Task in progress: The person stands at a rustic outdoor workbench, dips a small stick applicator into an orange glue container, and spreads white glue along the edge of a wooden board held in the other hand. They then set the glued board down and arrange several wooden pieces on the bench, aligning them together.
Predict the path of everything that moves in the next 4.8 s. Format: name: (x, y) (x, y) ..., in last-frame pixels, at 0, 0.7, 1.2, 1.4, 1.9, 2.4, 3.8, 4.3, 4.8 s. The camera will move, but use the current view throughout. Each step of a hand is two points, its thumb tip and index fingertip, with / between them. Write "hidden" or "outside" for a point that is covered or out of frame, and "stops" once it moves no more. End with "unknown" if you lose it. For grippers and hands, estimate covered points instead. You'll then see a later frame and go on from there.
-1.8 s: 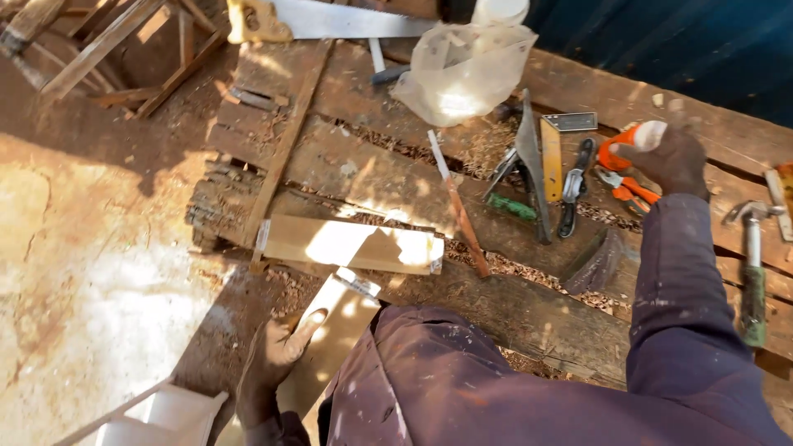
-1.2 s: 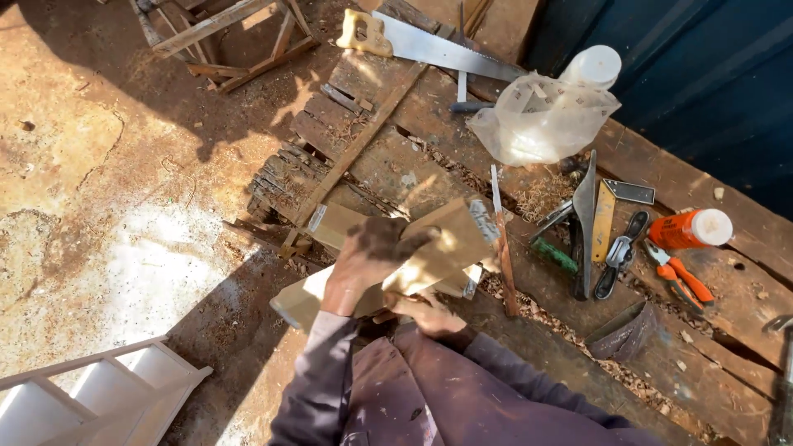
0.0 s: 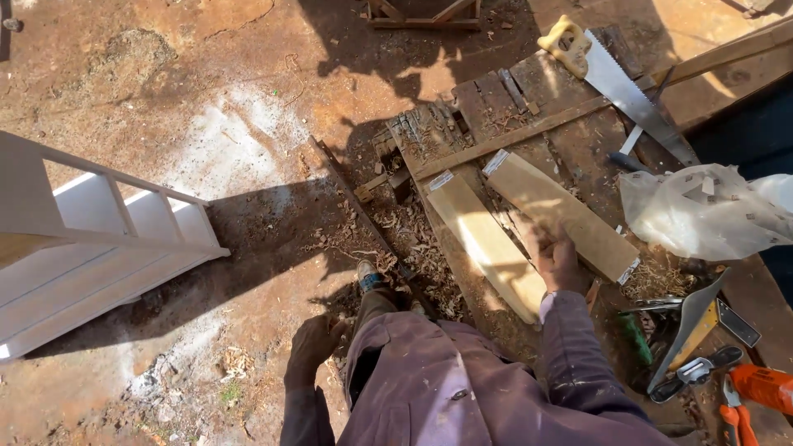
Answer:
U-shaped wooden leg frame: (378, 186) (378, 186) (378, 186) (378, 186) (378, 186) (423, 161) hidden hidden (470, 251)
left hand: (344, 322)/(336, 338) (338, 385)/(341, 397) (315, 297)/(317, 310) (332, 259)/(333, 273) (367, 193)/(363, 198) (382, 182)/(386, 181) unknown
right hand: (558, 219)/(541, 223) (508, 250)/(515, 250) (491, 203)/(498, 216) (500, 204)/(502, 218) (501, 212)/(505, 224) (498, 203)/(499, 213) (507, 206)/(514, 220) (463, 347)/(457, 312) outside/(593, 408)

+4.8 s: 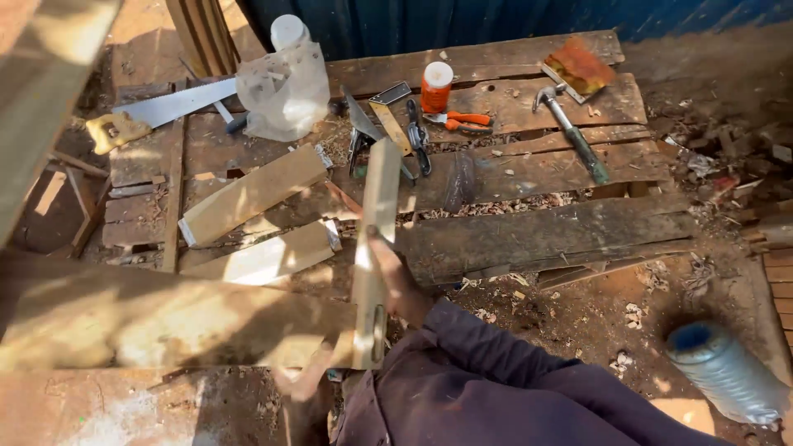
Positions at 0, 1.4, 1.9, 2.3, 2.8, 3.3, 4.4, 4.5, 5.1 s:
wooden board with glued ends: (266, 259) (266, 259) (266, 259) (266, 259) (266, 259) (259, 275) (531, 267) (544, 287) (654, 277)
U-shaped wooden leg frame: (180, 320) (535, 246) (496, 232) (469, 245) stops
left hand: (300, 365)/(316, 337) (432, 269)/(440, 286) (404, 245)/(405, 278) (374, 278)/(375, 290) (284, 257)/(292, 282) (285, 279)/(294, 279) (390, 334)/(382, 293) (387, 327)/(370, 286) (437, 289)/(428, 277)
right hand: (396, 268)/(370, 247) (578, 195)/(591, 195) (543, 177)/(576, 191) (564, 204)/(572, 214) (466, 289)/(467, 288) (437, 316)/(437, 322) (521, 301)/(515, 281) (543, 321)/(547, 288) (673, 315)/(678, 244)

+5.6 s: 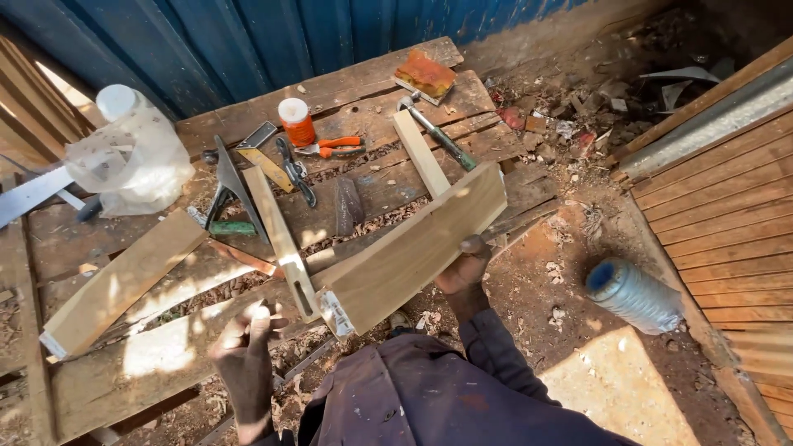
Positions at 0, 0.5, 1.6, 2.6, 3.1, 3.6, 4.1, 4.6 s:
wooden board with glued ends: (415, 250) (394, 269) (453, 271) (304, 338) (242, 344) (257, 314) (486, 233) (521, 209)
left hand: (264, 315)/(269, 310) (265, 347)/(284, 340) (257, 372)/(273, 372) (222, 375)/(194, 382) (209, 361)/(258, 368) (302, 341)/(270, 291) (290, 303)/(283, 313) (299, 313)/(303, 324)
right hand: (461, 245)/(453, 207) (433, 234)/(414, 211) (498, 264)/(491, 237) (362, 280)/(342, 284) (320, 311)/(290, 355) (314, 354)/(335, 308) (478, 236)/(488, 241) (529, 218)/(522, 213)

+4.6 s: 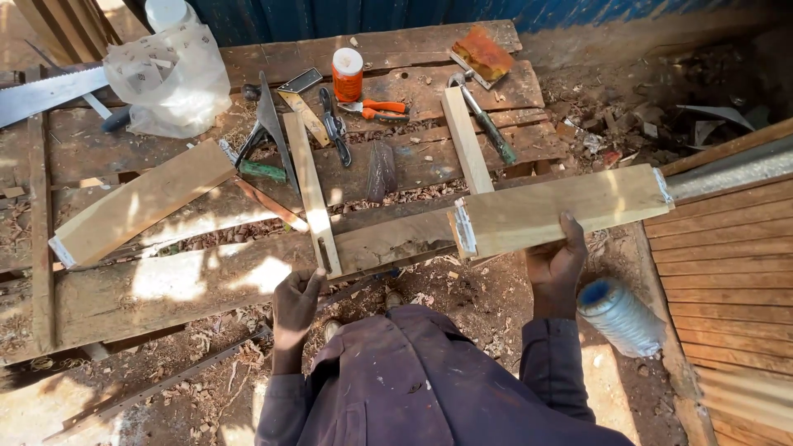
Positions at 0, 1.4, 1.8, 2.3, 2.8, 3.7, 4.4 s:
wooden board with glued ends: (561, 211) (240, 253) (256, 282) (295, 247) (328, 239) (299, 265) (321, 210)
U-shaped wooden leg frame: (394, 239) (394, 239) (408, 240) (399, 256) (396, 255) (404, 250) (426, 229)
left hand: (322, 269)/(322, 281) (329, 279)/(291, 259) (311, 271)/(275, 265) (337, 239)/(286, 257) (328, 266)/(332, 269) (316, 280)/(321, 265) (363, 249)/(294, 210)
right hand: (565, 221)/(558, 215) (378, 189)/(372, 187) (412, 226)/(408, 225) (414, 221)/(409, 227) (412, 222)/(406, 225) (411, 219)/(407, 226) (362, 272)/(363, 256)

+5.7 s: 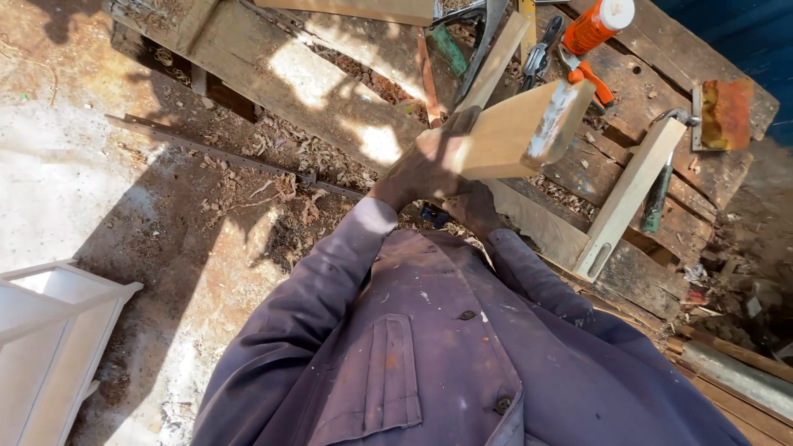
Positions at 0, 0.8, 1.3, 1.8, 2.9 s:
wooden board with glued ends: (353, 7) (353, 7) (353, 7) (353, 7) (320, 293)
wooden board with glued ends: (514, 130) (505, 139) (496, 156) stops
U-shaped wooden leg frame: (535, 223) (531, 221) (532, 240) stops
left hand: (453, 189)/(449, 156) (465, 187)/(468, 126) (352, 35)/(359, 55) outside/(320, 5) (311, 359)/(297, 326)
right hand: (447, 197)/(455, 204) (440, 202)/(446, 194) (432, 175)/(442, 167) (420, 164)/(434, 148) (500, 292)/(497, 263)

